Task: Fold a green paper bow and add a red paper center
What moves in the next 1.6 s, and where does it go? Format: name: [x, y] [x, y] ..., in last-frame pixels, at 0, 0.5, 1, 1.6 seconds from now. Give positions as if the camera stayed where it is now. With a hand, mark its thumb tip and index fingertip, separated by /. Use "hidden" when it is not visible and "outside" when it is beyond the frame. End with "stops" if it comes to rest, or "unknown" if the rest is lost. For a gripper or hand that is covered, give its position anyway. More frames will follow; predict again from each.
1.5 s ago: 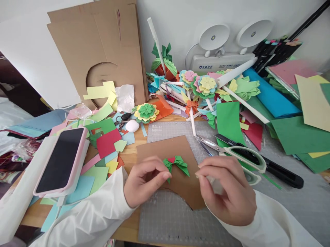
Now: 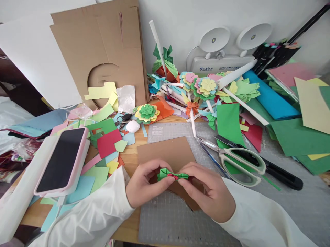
green paper bow with red center: [173, 176] [172, 175] [175, 176] [185, 166]
left hand: [175, 178]/[172, 177] [175, 178]/[171, 178] [175, 175]/[173, 177] [158, 160]/[162, 161]
right hand: [182, 179]/[177, 182] [180, 178]/[177, 184] [178, 176]/[179, 183] [191, 167]/[189, 173]

